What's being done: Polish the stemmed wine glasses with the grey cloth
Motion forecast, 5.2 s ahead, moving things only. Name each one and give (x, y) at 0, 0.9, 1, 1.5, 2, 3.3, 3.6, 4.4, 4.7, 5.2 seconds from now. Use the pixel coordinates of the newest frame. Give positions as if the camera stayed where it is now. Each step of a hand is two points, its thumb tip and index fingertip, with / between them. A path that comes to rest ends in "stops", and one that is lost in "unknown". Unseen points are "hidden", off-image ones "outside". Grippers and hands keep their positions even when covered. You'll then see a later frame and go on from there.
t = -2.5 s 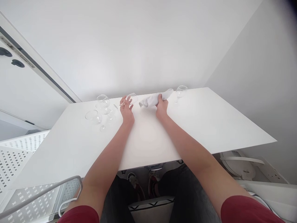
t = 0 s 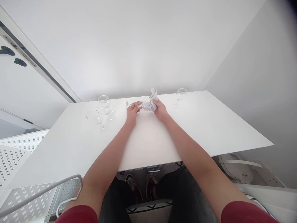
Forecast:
grey cloth: (151, 102) (149, 101) (150, 100) (157, 97) (149, 100) (145, 101) (144, 105) (141, 116) (141, 118) (138, 119)
stemmed wine glass: (140, 105) (141, 104) (142, 105) (152, 107) (146, 104) (145, 104) (145, 107) (137, 107) stops
left hand: (138, 102)/(142, 103) (142, 103)/(143, 100) (144, 105)/(145, 100) (150, 111)/(153, 112) (147, 107)/(150, 111) (149, 110)/(149, 116) (147, 111)/(147, 109) (137, 101)/(140, 101) (136, 100)/(140, 102) (134, 99)/(137, 102)
right hand: (152, 100)/(149, 98) (149, 102)/(148, 98) (148, 103)/(149, 98) (158, 97)/(158, 97) (150, 99)/(149, 99) (151, 97)/(148, 103) unknown

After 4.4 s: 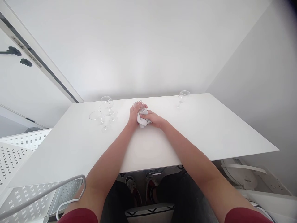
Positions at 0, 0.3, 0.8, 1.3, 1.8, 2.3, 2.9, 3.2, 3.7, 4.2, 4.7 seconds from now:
grey cloth: (143, 118) (144, 119) (141, 120) (149, 106) (156, 107) (149, 106) stops
stemmed wine glass: (140, 108) (139, 108) (139, 109) (130, 107) (140, 107) (135, 108) (135, 108) (135, 109) (135, 108) (138, 105) (137, 105)
left hand: (140, 102)/(142, 103) (139, 101)/(143, 104) (137, 100)/(140, 104) (121, 101)/(128, 102) (144, 104)/(140, 105) (132, 102)/(133, 106) (135, 103)/(134, 107) (135, 103)/(135, 107) (133, 103)/(134, 107) (134, 101)/(133, 99) (135, 101)/(132, 96)
right hand: (139, 115)/(139, 116) (141, 117)/(139, 116) (137, 115)/(139, 118) (153, 101)/(150, 102) (157, 100)/(155, 105) (150, 101)/(148, 100) (149, 104)/(149, 106) (150, 104)/(151, 109) (147, 106)/(150, 110) (153, 102)/(151, 107) (148, 106)/(149, 110)

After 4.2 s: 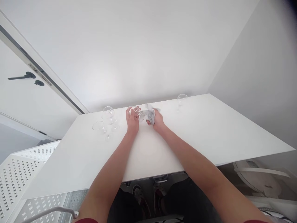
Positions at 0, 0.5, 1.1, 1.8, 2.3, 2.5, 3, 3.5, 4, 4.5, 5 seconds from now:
grey cloth: (149, 114) (149, 113) (143, 125) (194, 123) (187, 113) (190, 115) (184, 117) (188, 122) (199, 134) (201, 140) (187, 158)
stemmed wine glass: (136, 113) (136, 112) (139, 114) (200, 108) (190, 101) (193, 100) stops
stemmed wine glass: (100, 128) (100, 128) (100, 128) (100, 128) (100, 128) (100, 128) (100, 128) (100, 128) (100, 131) (105, 132) (113, 137)
left hand: (133, 109)/(133, 107) (133, 109)/(131, 104) (142, 111)/(138, 105) (146, 114)/(148, 120) (147, 115)/(148, 122) (150, 122)/(148, 129) (117, 141)/(119, 147) (91, 139)/(98, 134) (96, 137)/(99, 133) (98, 138)/(105, 134) (106, 139)/(109, 130)
right hand: (152, 108)/(151, 112) (147, 112)/(149, 116) (145, 128)/(140, 124) (193, 126)/(191, 120) (190, 117)/(186, 111) (190, 117)/(188, 110) (185, 118)/(183, 115) (190, 125)/(191, 125) (202, 131)/(205, 133) (204, 140)/(206, 142) (201, 147)/(195, 145)

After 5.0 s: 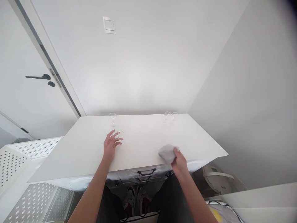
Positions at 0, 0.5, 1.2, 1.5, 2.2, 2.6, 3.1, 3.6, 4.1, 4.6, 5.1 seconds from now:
grey cloth: (168, 154) (141, 124) (140, 126) (139, 127) (140, 126) (140, 125) (142, 125) (143, 123) (143, 124) (148, 121) (148, 120)
stemmed wine glass: (118, 136) (130, 126) (134, 122) (134, 122) (135, 123) (136, 123) (135, 123) (136, 122) (137, 123) (142, 121) (143, 124)
left hand: (114, 136)/(115, 131) (132, 123)/(132, 120) (138, 122)/(138, 122) (138, 121)/(138, 122) (139, 122)/(137, 122) (139, 121)/(138, 122) (139, 122)/(137, 121) (140, 122)/(138, 121) (142, 124)/(140, 121) (143, 127)/(145, 124) (144, 128)/(146, 129)
right hand: (176, 146)/(173, 147) (144, 122)/(142, 122) (142, 128)/(141, 119) (141, 131)/(137, 122) (140, 130)/(140, 119) (141, 128)/(141, 118) (143, 129)/(141, 119) (145, 127)/(144, 117) (145, 127)/(142, 119) (147, 121)/(148, 118) (149, 120)/(150, 116)

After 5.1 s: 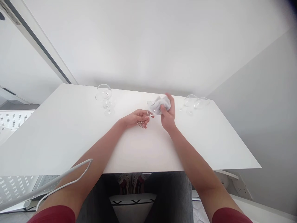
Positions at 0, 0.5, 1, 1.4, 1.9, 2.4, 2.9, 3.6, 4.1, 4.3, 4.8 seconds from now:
grey cloth: (159, 105) (157, 105) (158, 111) (152, 115) (151, 109) (153, 107) (156, 104) (152, 104) (144, 113) (144, 113) (144, 118)
stemmed wine glass: (150, 111) (151, 108) (151, 111) (148, 116) (148, 113) (149, 113) (151, 110) (149, 111) (145, 115) (143, 111) (143, 111)
left hand: (151, 117)/(154, 118) (151, 115)/(152, 119) (152, 115)/(152, 120) (152, 117)/(146, 125) (150, 112)/(147, 122) (150, 113)/(145, 122) (148, 110)/(145, 121) (151, 112)/(148, 120) (143, 104)/(149, 104) (142, 104)/(148, 104) (146, 107)/(147, 101)
right hand: (163, 105)/(164, 99) (161, 110)/(165, 108) (164, 103)/(161, 101) (157, 113)/(150, 104) (152, 109)/(149, 107) (156, 107)/(150, 106) (162, 103)/(148, 106) (150, 111)/(148, 110) (144, 116)/(141, 111) (146, 113)/(142, 115) (145, 117)/(141, 116)

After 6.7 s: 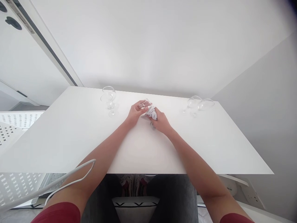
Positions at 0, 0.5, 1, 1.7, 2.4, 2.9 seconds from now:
grey cloth: (152, 114) (151, 122) (161, 109) (160, 116) (154, 114) (156, 110)
stemmed wine glass: (146, 107) (145, 109) (142, 103) (146, 111) (141, 107) (140, 105)
left hand: (148, 108)/(149, 104) (147, 108)/(148, 107) (146, 107)/(142, 101) (152, 112)/(147, 107) (144, 104)/(143, 103) (145, 105)/(142, 103)
right hand: (147, 115)/(150, 116) (146, 118)/(148, 122) (169, 101)/(163, 103) (165, 102)/(160, 110) (153, 111)/(153, 112) (155, 107)/(153, 110)

